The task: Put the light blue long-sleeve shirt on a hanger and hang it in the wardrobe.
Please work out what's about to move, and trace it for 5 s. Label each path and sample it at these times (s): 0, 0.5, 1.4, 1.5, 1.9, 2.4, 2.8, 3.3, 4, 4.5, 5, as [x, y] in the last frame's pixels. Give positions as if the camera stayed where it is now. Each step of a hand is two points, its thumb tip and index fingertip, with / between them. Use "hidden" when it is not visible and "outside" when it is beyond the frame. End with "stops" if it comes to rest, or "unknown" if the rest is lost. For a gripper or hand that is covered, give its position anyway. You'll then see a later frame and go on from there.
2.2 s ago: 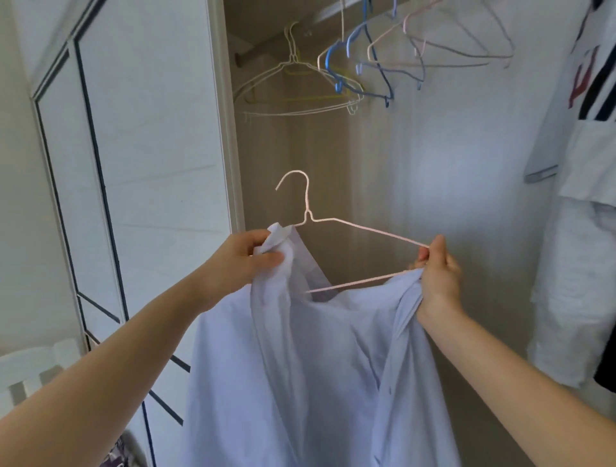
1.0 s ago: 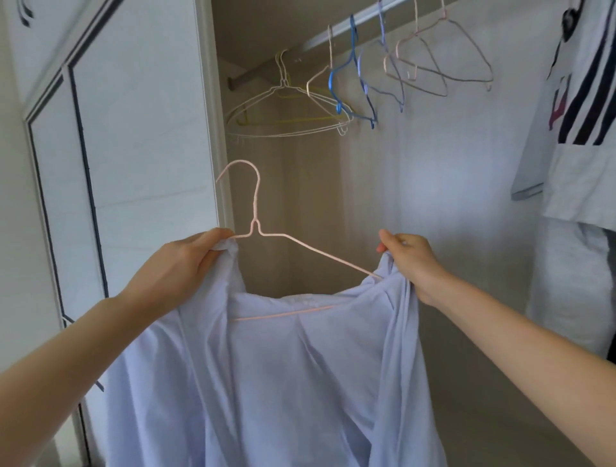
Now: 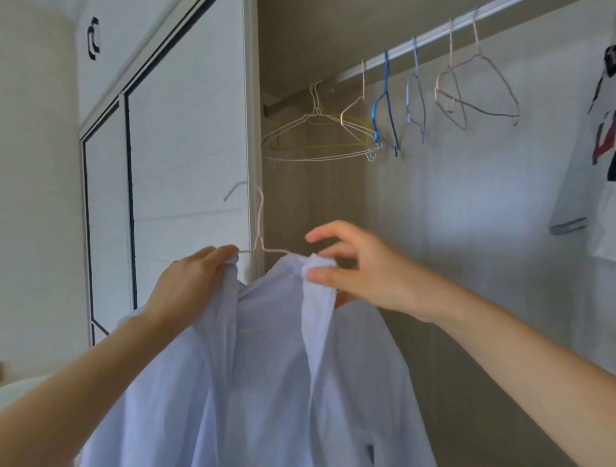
light blue long-sleeve shirt: [269, 371] [269, 353] [315, 315] [319, 311] [340, 299] [383, 282] [431, 274] [541, 285] [580, 267] [560, 225] [573, 181]
pink wire hanger: [259, 247] [263, 206] [332, 154] [332, 153] [351, 147] [379, 130] [425, 115] [520, 112] [501, 82] [507, 58] [530, 34]
left hand: [220, 262]/[235, 252] [220, 217]/[233, 212] [280, 233]/[291, 240] [296, 235]/[304, 245] [308, 195]/[286, 172] [320, 162]/[320, 171] [369, 152]/[367, 162] [462, 171]/[455, 181] [570, 163]/[524, 106] [525, 145]/[532, 153] [528, 106]/[536, 114]
right hand: [308, 274]/[306, 242] [336, 241]/[362, 260] [398, 193]/[415, 227] [400, 195]/[418, 229] [429, 181]/[445, 216] [502, 173]/[490, 203] [556, 153]/[536, 183] outside outside/[609, 91] [584, 82]/[571, 66] [582, 49]/[576, 32]

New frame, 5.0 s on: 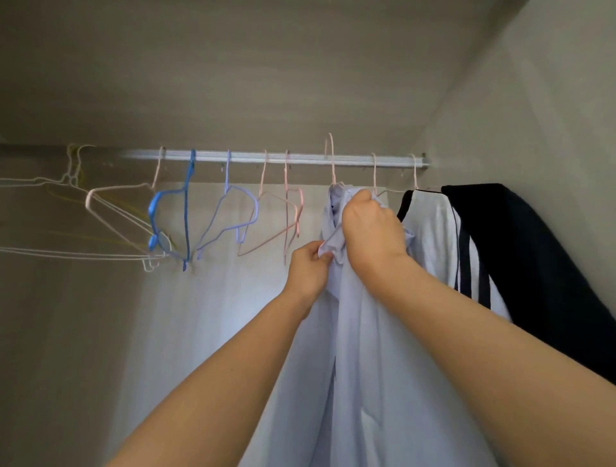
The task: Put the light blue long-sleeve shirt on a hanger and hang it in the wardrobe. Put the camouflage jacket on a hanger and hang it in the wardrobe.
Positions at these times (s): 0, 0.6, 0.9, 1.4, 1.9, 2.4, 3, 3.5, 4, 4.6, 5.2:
light blue long-sleeve shirt: [371, 342] [358, 350] [363, 368] [388, 463] [388, 463] [388, 463] hidden hidden hidden hidden hidden
pink wire hanger: [335, 186] [325, 204] [320, 202] [312, 191] hidden hidden hidden hidden hidden hidden hidden
left hand: [328, 252]/[334, 262] [315, 263]/[317, 276] [310, 281]/[312, 290] [270, 341]/[275, 328] outside unknown
right hand: [369, 215]/[363, 199] [350, 232]/[343, 214] [331, 259]/[334, 228] [331, 336]/[324, 290] outside unknown

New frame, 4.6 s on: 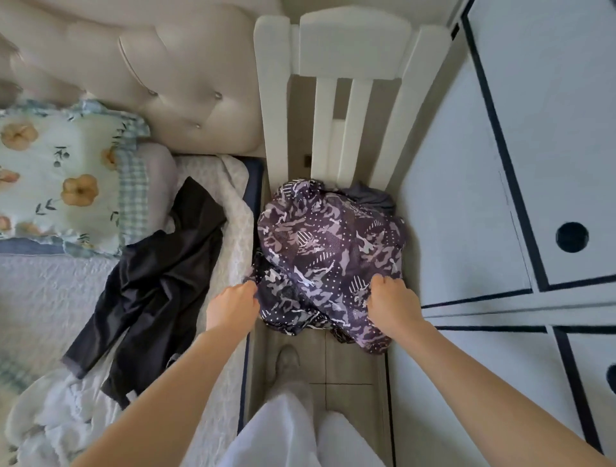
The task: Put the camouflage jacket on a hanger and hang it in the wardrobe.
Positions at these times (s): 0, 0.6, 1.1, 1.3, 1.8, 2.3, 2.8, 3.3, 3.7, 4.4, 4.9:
purple camouflage jacket: [327, 262] [327, 262] [333, 262] [331, 262] [329, 249] [316, 244] [277, 264] [285, 271] [304, 272] outside outside
left hand: [248, 295]/[251, 292] [305, 207]/[306, 204] [314, 196]/[319, 181] [310, 195]/[316, 192] [303, 180]/[305, 181] [292, 193]/[296, 185] [274, 204]/[276, 198] [292, 193]/[291, 182] [341, 199]/[354, 186] [478, 294]/[511, 315] [567, 321]/outside
right hand: [376, 295]/[377, 287] [390, 240]/[394, 238] [390, 238]/[402, 241] [393, 238]/[397, 240] [389, 235]/[379, 238] [369, 239]/[367, 220] [290, 231]/[279, 208] [322, 230]/[308, 221] [410, 217]/[425, 160] outside unknown

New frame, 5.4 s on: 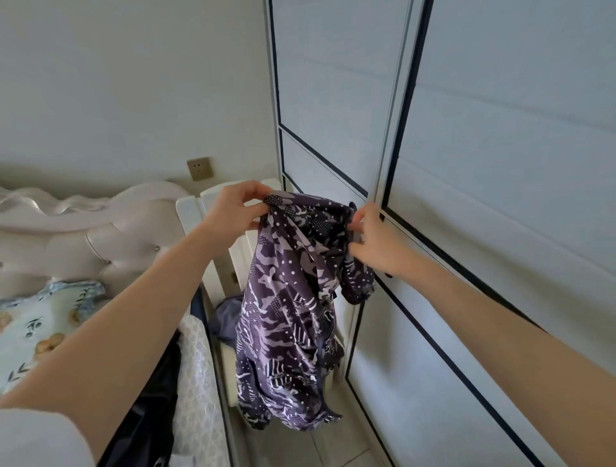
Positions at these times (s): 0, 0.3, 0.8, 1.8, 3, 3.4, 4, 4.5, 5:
purple camouflage jacket: [292, 308] [294, 313] [326, 322] [339, 293] [313, 283] [336, 277] [336, 275] [356, 275] [324, 259]
left hand: [267, 208]/[275, 199] [265, 210]/[273, 200] [282, 222]/[290, 193] [306, 177]/[312, 180] [245, 147]/[254, 147] [253, 176]/[264, 177] [260, 194]/[264, 193] [344, 214]/[328, 213] [284, 172]/[293, 175]
right hand: [350, 247]/[352, 223] [333, 257]/[328, 253] [341, 192]/[335, 197] [375, 173]/[375, 179] [358, 199]/[365, 217] [376, 153]/[378, 164] [363, 152]/[369, 164] [352, 137]/[364, 160] [353, 185]/[372, 159]

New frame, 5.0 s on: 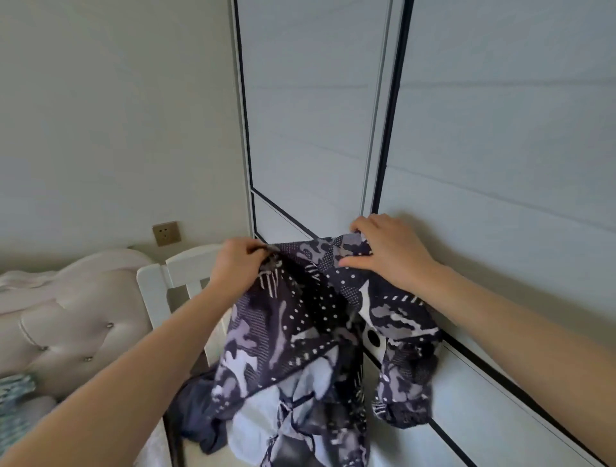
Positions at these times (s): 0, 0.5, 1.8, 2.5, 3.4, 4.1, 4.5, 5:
purple camouflage jacket: [313, 342] [301, 327] [303, 324] [320, 342] [373, 400] outside hidden hidden
left hand: [264, 248]/[274, 250] [271, 206]/[268, 221] [253, 193]/[247, 211] [260, 243]/[268, 248] [382, 281]/[390, 288] outside outside unknown
right hand: [338, 261]/[353, 234] [334, 272]/[348, 236] [375, 212]/[374, 227] [355, 200]/[363, 178] [429, 369]/[428, 369] outside unknown

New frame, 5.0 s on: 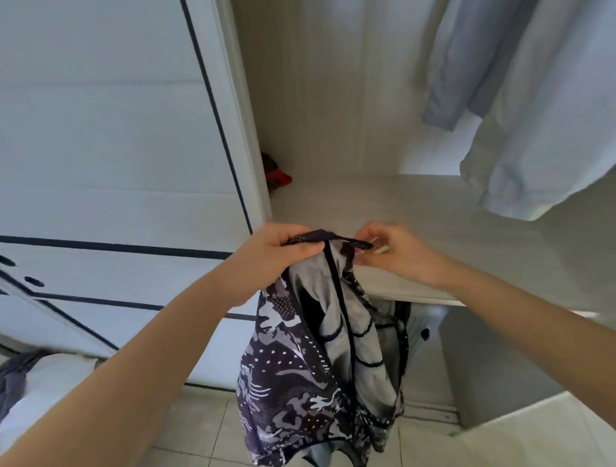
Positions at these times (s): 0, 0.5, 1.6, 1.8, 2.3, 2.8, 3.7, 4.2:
purple camouflage jacket: [318, 351] [382, 338] [429, 345] [451, 333] [480, 280] [460, 198] [475, 32] outside
left hand: [321, 247]/[335, 248] [391, 219]/[406, 219] [321, 236]/[332, 220] [351, 260]/[336, 216] [448, 200]/[399, 182] [349, 81]/[352, 110] outside outside
right hand: [352, 260]/[353, 250] [405, 313]/[405, 306] [435, 202]/[431, 212] [433, 165]/[450, 177] [457, 95]/[453, 102] [507, 8]/[530, 1] outside outside

